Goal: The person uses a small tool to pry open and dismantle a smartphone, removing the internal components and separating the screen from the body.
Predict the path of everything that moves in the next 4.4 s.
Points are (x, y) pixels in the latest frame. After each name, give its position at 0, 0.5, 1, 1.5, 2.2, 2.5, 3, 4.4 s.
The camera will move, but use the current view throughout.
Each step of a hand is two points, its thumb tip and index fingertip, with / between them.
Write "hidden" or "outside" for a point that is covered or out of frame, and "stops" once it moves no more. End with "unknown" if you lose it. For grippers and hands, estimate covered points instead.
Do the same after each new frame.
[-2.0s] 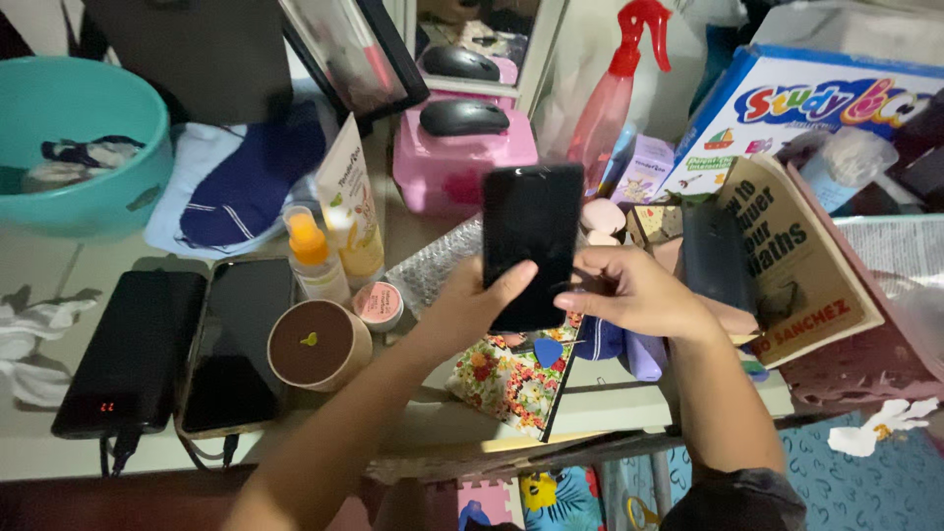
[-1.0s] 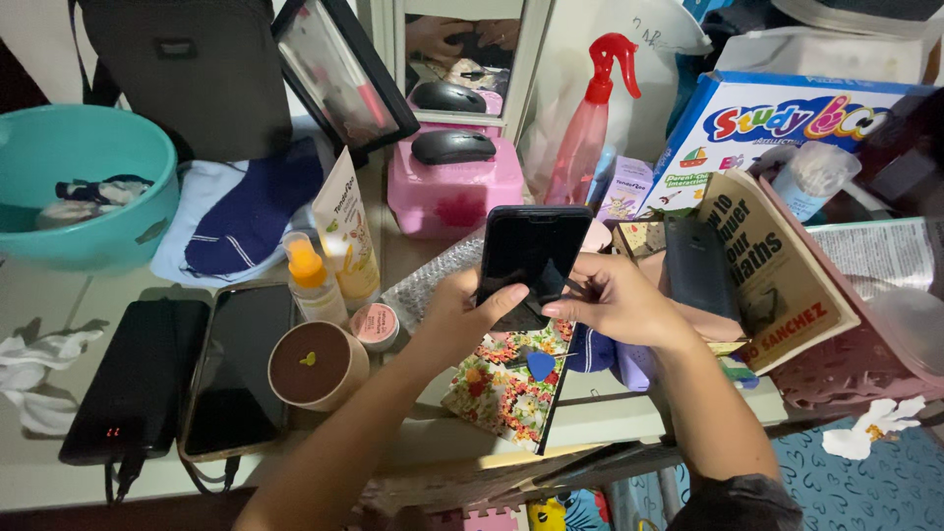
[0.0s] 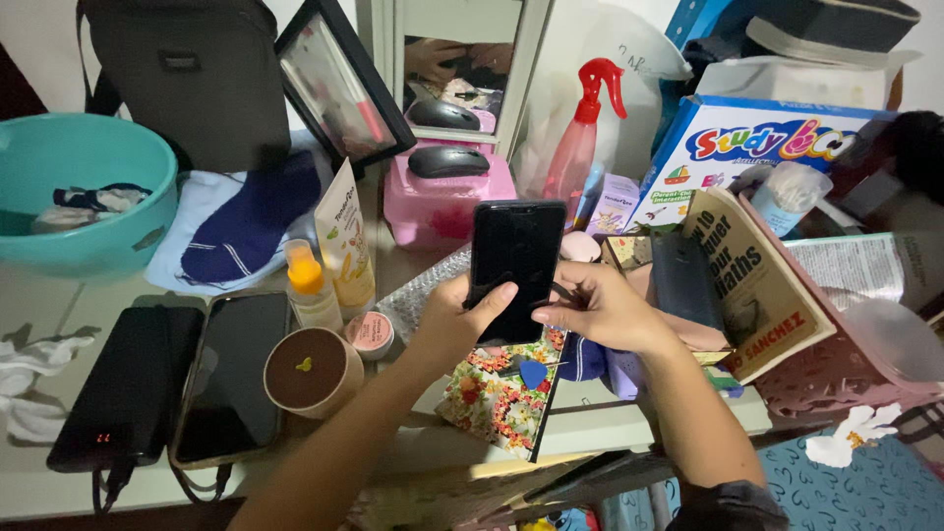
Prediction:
smartphone body with dotted black frame: (513, 273) (503, 264) (542, 222) (546, 220) (544, 226) (540, 227) (524, 231) (526, 257)
smartphone screen panel: (515, 270) (505, 261) (543, 218) (547, 218) (545, 222) (542, 224) (530, 230) (544, 252)
thin black pry tool: (563, 292) (569, 279) (615, 258) (619, 261) (626, 261) (623, 258) (587, 266) hidden
left hand: (507, 290)/(512, 285) (497, 278)/(512, 280) (505, 320)/(514, 227) (518, 323)/(523, 231) (516, 315)/(517, 234) (515, 317)/(516, 236) (509, 294)/(509, 225) (544, 345)/(533, 253)
right hand: (537, 318)/(527, 296) (544, 305)/(559, 299) (578, 263)/(586, 264) (578, 268)/(590, 275) (585, 263)/(594, 271) (584, 263)/(587, 266) (558, 274)/(564, 278) (544, 313)/(529, 271)

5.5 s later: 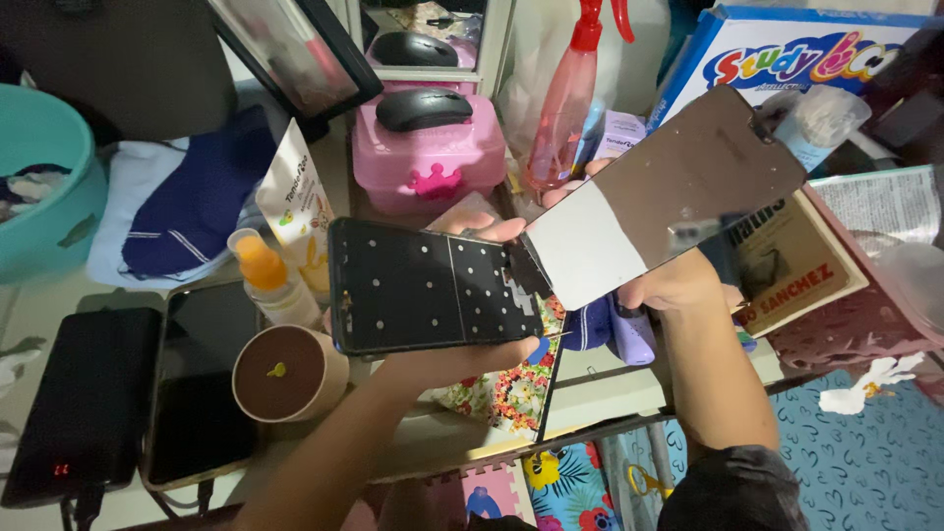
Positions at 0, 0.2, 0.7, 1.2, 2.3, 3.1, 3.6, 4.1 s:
smartphone body with dotted black frame: (435, 289) (433, 300) (438, 320) (439, 327) (444, 342) (444, 342) (445, 335) (447, 334)
smartphone screen panel: (667, 196) (668, 206) (674, 226) (662, 230) (670, 238) (666, 238) (678, 233) (680, 230)
left hand: (533, 339)/(512, 231) (532, 344)/(513, 226) (541, 340)/(522, 226) (546, 349)/(525, 237) (556, 350)/(515, 250) (554, 355)/(518, 254) (552, 359)/(511, 248) (548, 356)/(519, 254)
right hand: (631, 303)/(587, 168) (629, 312)/(596, 175) (612, 319)/(606, 187) (618, 318)/(596, 199) (627, 328)/(586, 207) (625, 331)/(585, 202) (636, 334)/(595, 199) (702, 316)/(629, 199)

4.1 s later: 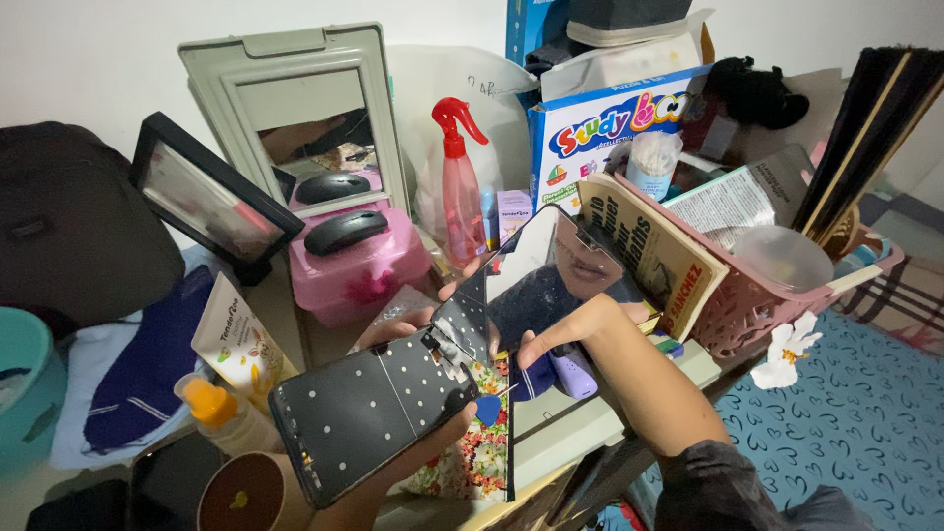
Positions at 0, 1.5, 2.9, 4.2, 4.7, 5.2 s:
smartphone body with dotted black frame: (375, 414) (376, 399) (385, 396) (401, 354) (410, 346) (397, 353)
smartphone screen panel: (534, 279) (519, 285) (512, 291) (446, 286) (435, 297) (452, 287)
left hand: (469, 410)/(419, 331) (465, 413)/(427, 327) (464, 408)/(427, 332) (470, 404)/(426, 314) (466, 404)/(449, 356) (471, 403)/(468, 375)
right hand: (571, 339)/(492, 266) (524, 377)/(458, 280) (539, 363)/(474, 345) (455, 330)/(457, 297) (437, 343)/(463, 301) (439, 345)/(479, 283)

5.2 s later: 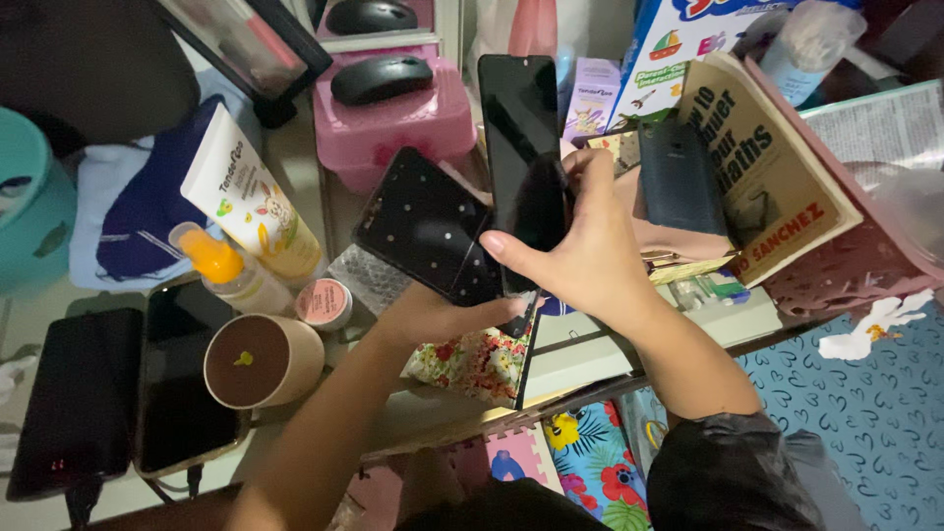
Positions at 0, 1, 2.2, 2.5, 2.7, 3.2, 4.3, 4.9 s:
smartphone body with dotted black frame: (440, 236) (448, 218) (432, 261) (450, 279) (456, 279) (476, 253) stops
smartphone screen panel: (524, 170) (505, 168) (470, 212) (469, 230) (466, 229) (486, 219) (496, 209) (486, 217)
thin black pry tool: (544, 190) (540, 187) (535, 200) (568, 240) (569, 246) hidden (583, 213) (582, 215)
left hand: (514, 310)/(515, 278) (482, 245)/(498, 224) (410, 218)/(471, 213) (469, 302)/(450, 218) (478, 306)/(446, 225) (415, 209)/(518, 221) (416, 214)/(525, 232) (416, 217)/(522, 232)
right hand: (492, 239)/(559, 171) (497, 261)/(526, 182) (522, 226)/(507, 186) (526, 252)/(514, 229) (532, 241)/(514, 223) (535, 212)/(531, 201) (542, 205)/(537, 196) (537, 213)/(534, 208)

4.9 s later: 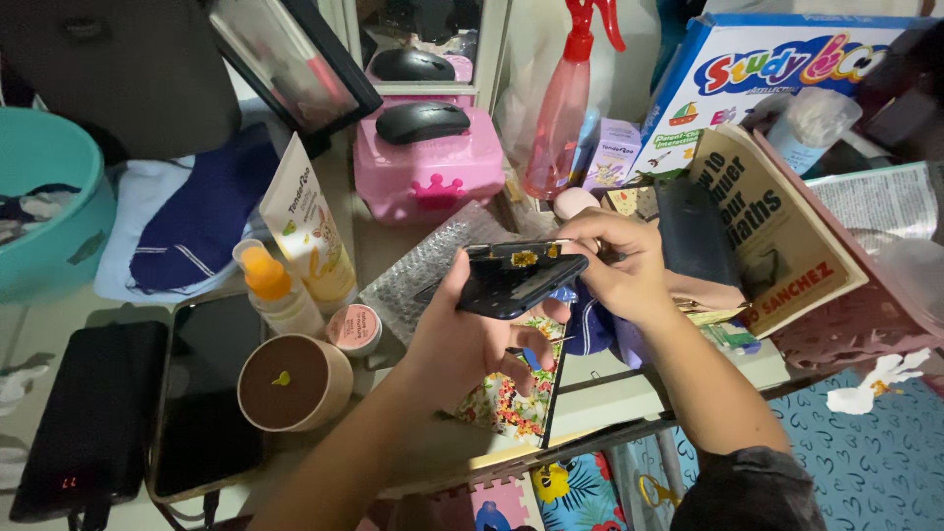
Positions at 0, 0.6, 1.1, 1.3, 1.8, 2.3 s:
smartphone body with dotted black frame: (509, 285) (508, 291) (507, 291) (509, 294) (479, 286) (444, 264)
smartphone screen panel: (515, 251) (517, 256) (514, 254) (514, 256) (503, 230) (495, 210)
thin black pry tool: (606, 254) (607, 253) (603, 253) (604, 255) (607, 265) (613, 294)
left hand: (457, 247)/(553, 266) (458, 252)/(552, 278) (455, 254)/(550, 274) (455, 253)/(551, 276) (456, 255)/(502, 263) (465, 272)/(488, 281)
right hand: (564, 249)/(561, 245) (565, 249)/(559, 244) (562, 252)/(558, 244) (561, 253)/(556, 243) (567, 255)/(553, 244) (567, 278)/(551, 256)

